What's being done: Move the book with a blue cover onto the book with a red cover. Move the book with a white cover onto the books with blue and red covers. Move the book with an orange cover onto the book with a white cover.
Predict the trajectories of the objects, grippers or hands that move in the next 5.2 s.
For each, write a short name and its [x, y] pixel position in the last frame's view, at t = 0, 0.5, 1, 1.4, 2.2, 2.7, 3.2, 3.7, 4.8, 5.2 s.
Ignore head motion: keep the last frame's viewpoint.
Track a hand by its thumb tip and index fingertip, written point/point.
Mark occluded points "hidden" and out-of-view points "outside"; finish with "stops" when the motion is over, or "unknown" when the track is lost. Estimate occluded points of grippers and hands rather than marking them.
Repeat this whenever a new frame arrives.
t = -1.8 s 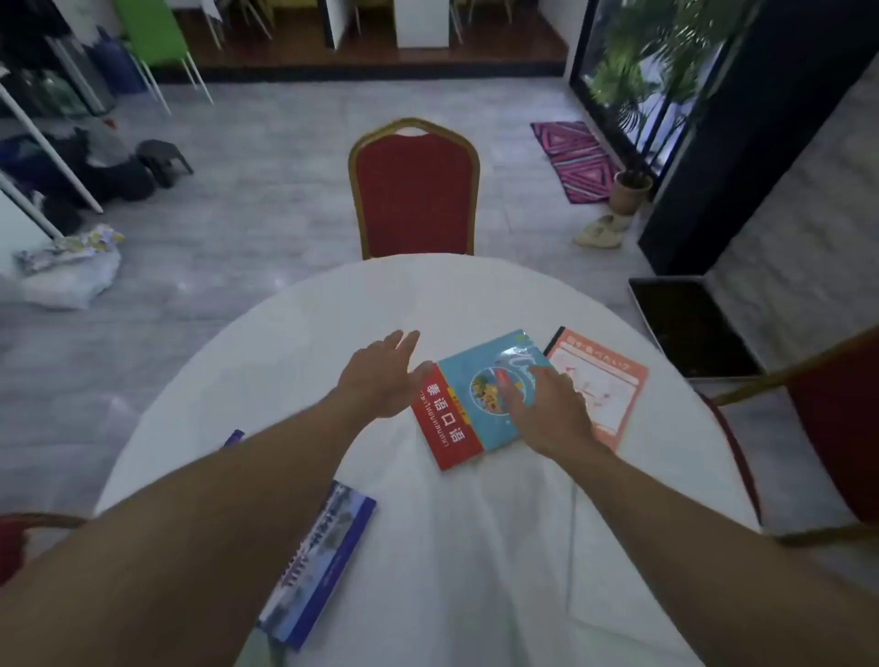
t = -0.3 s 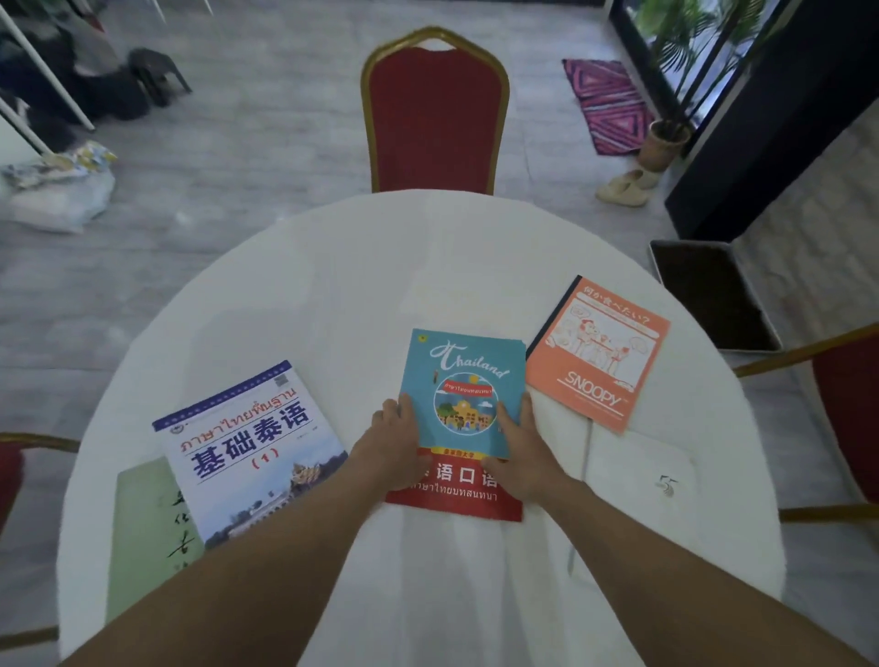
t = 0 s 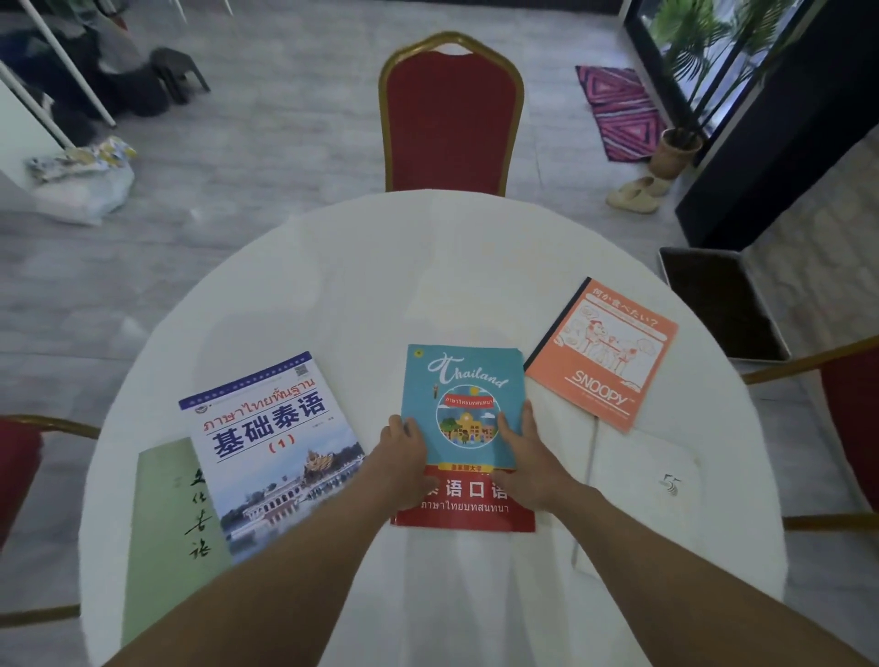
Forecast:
teal and red Thailand book: [464, 436] [452, 450] [452, 450] [452, 450] [452, 450] hidden hidden hidden hidden hidden
white and blue Thai textbook: [277, 457] [277, 457] [274, 465] [309, 437] [499, 376] [473, 440] [464, 442] [431, 441] [396, 429] [396, 429]
left hand: [441, 475]/[414, 419] [344, 451]/[312, 400] [268, 484]/[218, 449] [268, 456]/[245, 389] [458, 327]/[465, 298] [424, 424]/[419, 395] [420, 428]/[407, 395] [380, 428]/[371, 404] [554, 365]/[544, 343] [547, 365]/[535, 342]
right hand: [493, 473]/[504, 406] [408, 439]/[426, 400] [315, 467]/[341, 438] [348, 437]/[360, 420] [530, 358]/[553, 369] [507, 417]/[517, 408] [494, 414]/[508, 406] [457, 409]/[471, 403] [609, 380]/[646, 381] [612, 385]/[633, 377]

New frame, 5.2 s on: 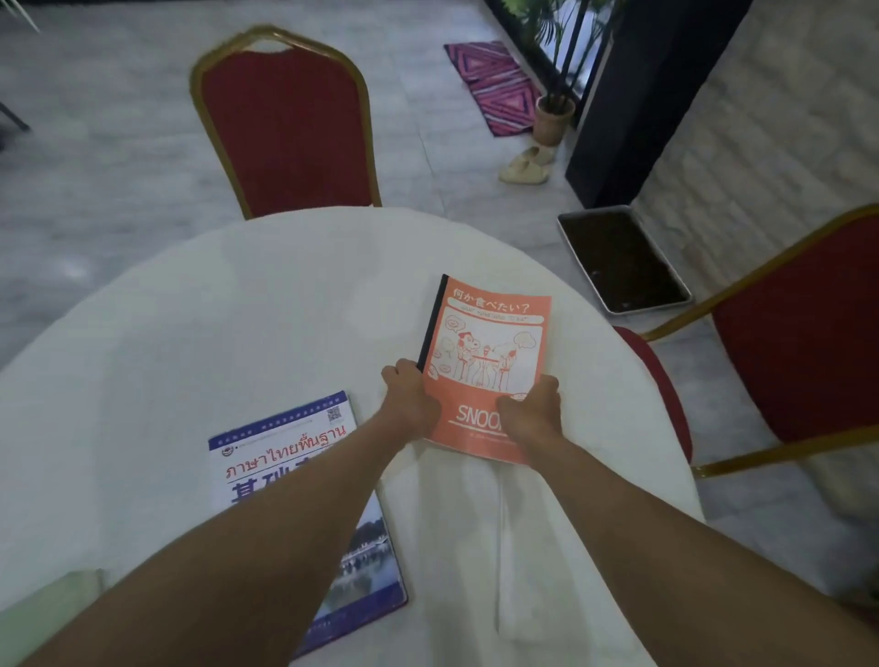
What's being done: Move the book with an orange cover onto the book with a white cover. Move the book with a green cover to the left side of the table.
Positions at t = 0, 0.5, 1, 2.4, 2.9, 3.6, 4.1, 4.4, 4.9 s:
orange Snoopy notebook: [485, 369] [354, 457] [310, 525] [313, 517] [311, 518] [309, 521] [309, 511] stops
green book with calligraphy: [48, 616] [48, 616] [48, 616] [48, 616] [48, 616] [48, 616] [48, 616] [48, 616] outside
left hand: [434, 397]/[418, 372] [296, 500]/[281, 480] [255, 589]/[231, 570] [252, 577]/[213, 535] [252, 578]/[212, 538] [253, 572]/[218, 535] [190, 610]/[152, 562] outside outside
right hand: [506, 401]/[528, 384] [379, 462]/[406, 425] [348, 531]/[370, 480] [353, 517]/[369, 483] [352, 517]/[368, 483] [347, 529]/[371, 493] [319, 543]/[337, 474] [172, 606]/[197, 539] outside/[107, 624]

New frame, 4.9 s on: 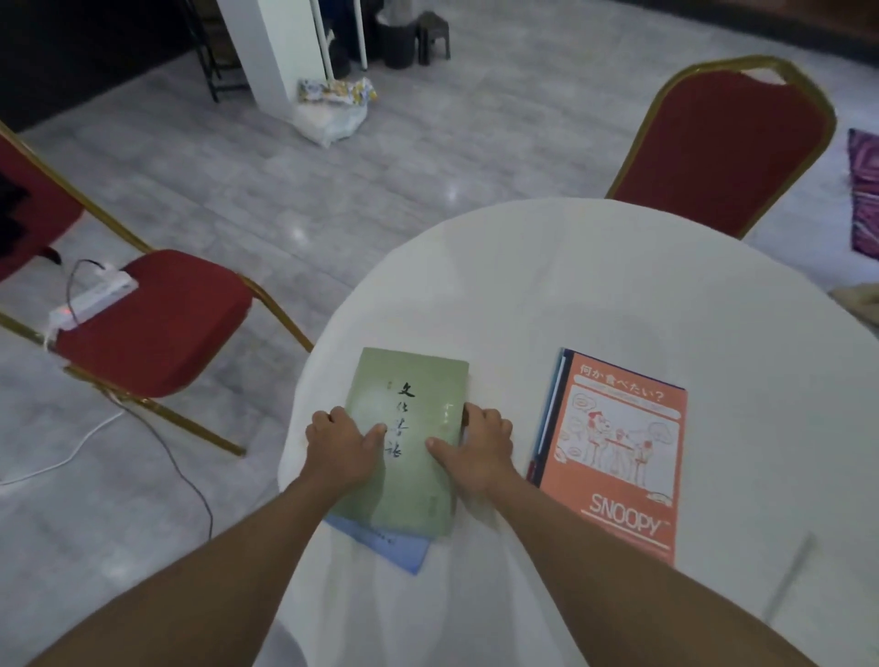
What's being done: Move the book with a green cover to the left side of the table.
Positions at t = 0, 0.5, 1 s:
green book with calligraphy: [404, 440] [449, 373] [472, 318]
left hand: [379, 422]/[340, 421] [424, 362]/[401, 356] [447, 313]/[429, 311]
right hand: [428, 439]/[457, 412] [478, 384]/[484, 349] [494, 330]/[505, 330]

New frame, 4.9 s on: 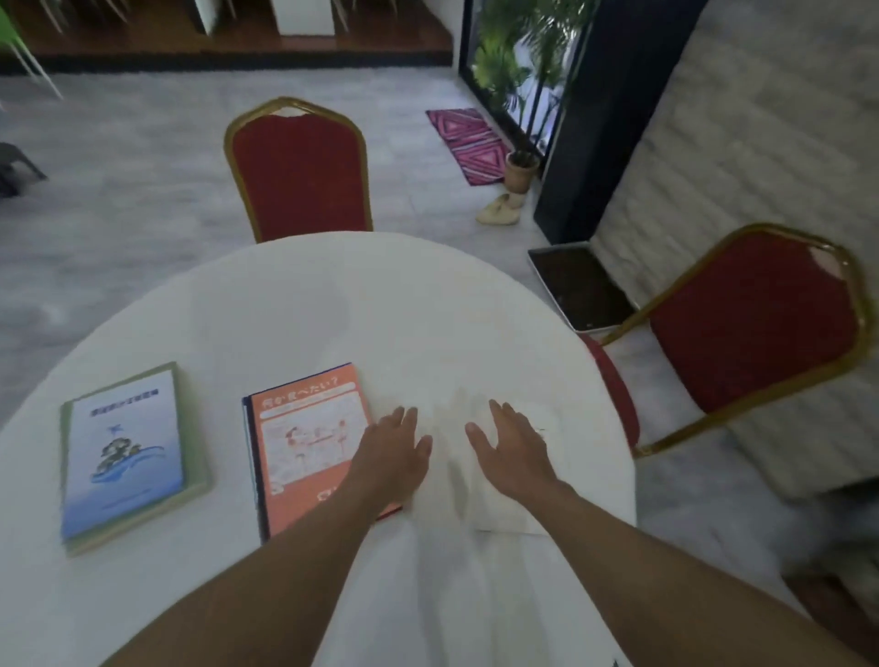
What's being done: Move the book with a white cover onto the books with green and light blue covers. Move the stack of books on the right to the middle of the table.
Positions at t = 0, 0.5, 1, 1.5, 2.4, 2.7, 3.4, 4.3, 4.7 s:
white notebook with small drawing: [515, 468] [514, 465] [493, 452] [352, 422] [137, 445] [132, 447] [123, 448] stops
left hand: [426, 432]/[411, 402] [497, 492]/[468, 465] [441, 469]/[440, 450] [296, 450]/[299, 421] [79, 486]/[59, 462] [76, 491]/[66, 475] [216, 434]/[201, 420] [272, 444]/[256, 437] [265, 465]/[271, 430]
right hand: [472, 422]/[494, 399] [527, 495]/[565, 468] [511, 474]/[538, 465] [375, 431]/[385, 397] [162, 444]/[186, 418] [158, 445]/[188, 406] [270, 412]/[302, 386] [321, 438]/[362, 412] [350, 448]/[345, 415]

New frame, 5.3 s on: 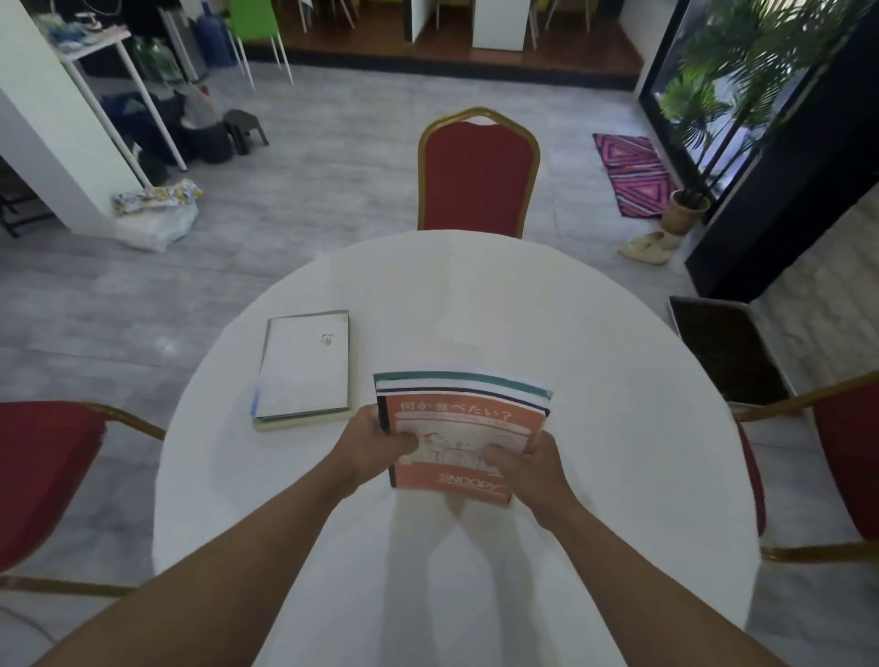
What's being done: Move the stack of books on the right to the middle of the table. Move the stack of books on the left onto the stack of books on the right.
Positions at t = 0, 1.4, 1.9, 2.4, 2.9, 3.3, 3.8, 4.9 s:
teal and red Thailand book: [464, 380] [479, 343] [468, 360] [466, 358] [466, 358] [466, 358] [466, 358] hidden
orange Snoopy notebook: [459, 444] [474, 425] stops
green book with calligraphy: [302, 419] [302, 419] [302, 419] [302, 419] [302, 419] [299, 310] [295, 314] [308, 359]
light blue illustrated booklet: [254, 404] [254, 404] [254, 404] [254, 404] [254, 404] [258, 417] [264, 433] [313, 373]
white notebook with small drawing: [305, 364] [305, 364] [305, 364] [305, 364] [305, 364] [306, 365] [310, 381] [319, 408]
left hand: [411, 448]/[432, 421] [438, 412]/[430, 404] [431, 421]/[417, 415] [432, 420]/[417, 413] [314, 378]/[298, 368] [270, 381]/[258, 388] [286, 400]/[263, 400] [285, 416]/[280, 389]
right hand: [483, 454]/[480, 430] [502, 412]/[508, 403] [495, 421]/[523, 411] [494, 417]/[519, 415] [383, 369]/[412, 359] [312, 367]/[344, 374] [313, 404]/[344, 384] [341, 409]/[336, 387]

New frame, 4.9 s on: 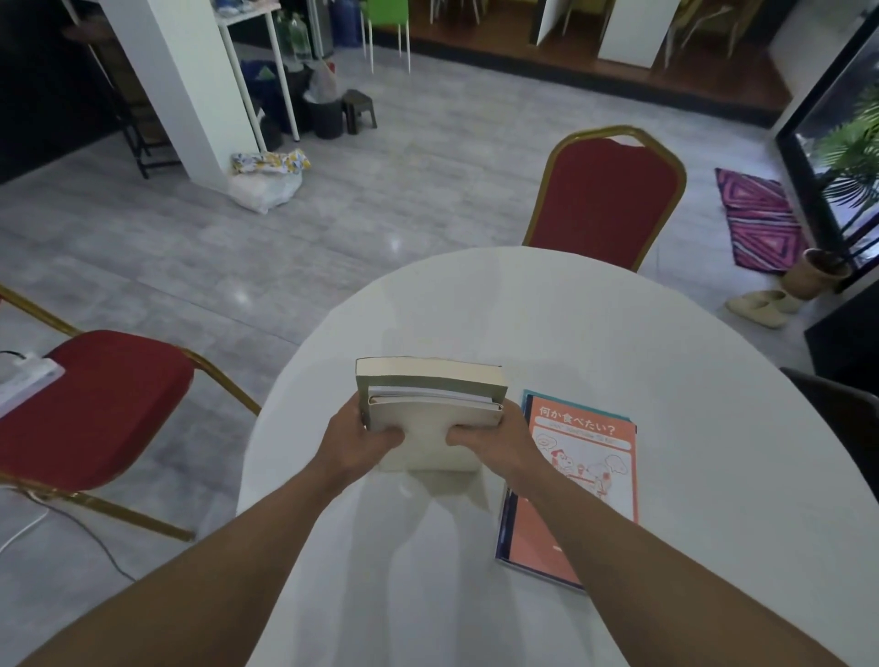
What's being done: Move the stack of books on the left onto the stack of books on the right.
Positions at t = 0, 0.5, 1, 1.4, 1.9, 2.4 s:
green book with calligraphy: [431, 378] [436, 365] [550, 347] [600, 409] [592, 412] [591, 412]
light blue illustrated booklet: [431, 393] [434, 382] [469, 479] hidden hidden hidden
white notebook with small drawing: [431, 433] [434, 432] [539, 432] [588, 490] [579, 492] [580, 492]
left hand: [395, 434]/[397, 404] [396, 443]/[401, 409] [506, 424]/[497, 410] [554, 476]/[526, 469] [547, 480]/[525, 466] [548, 475]/[525, 461]
right hand: [452, 440]/[451, 413] [444, 451]/[455, 420] [559, 427]/[566, 412] [616, 484]/[617, 480] [605, 481]/[618, 486] [608, 476]/[624, 479]

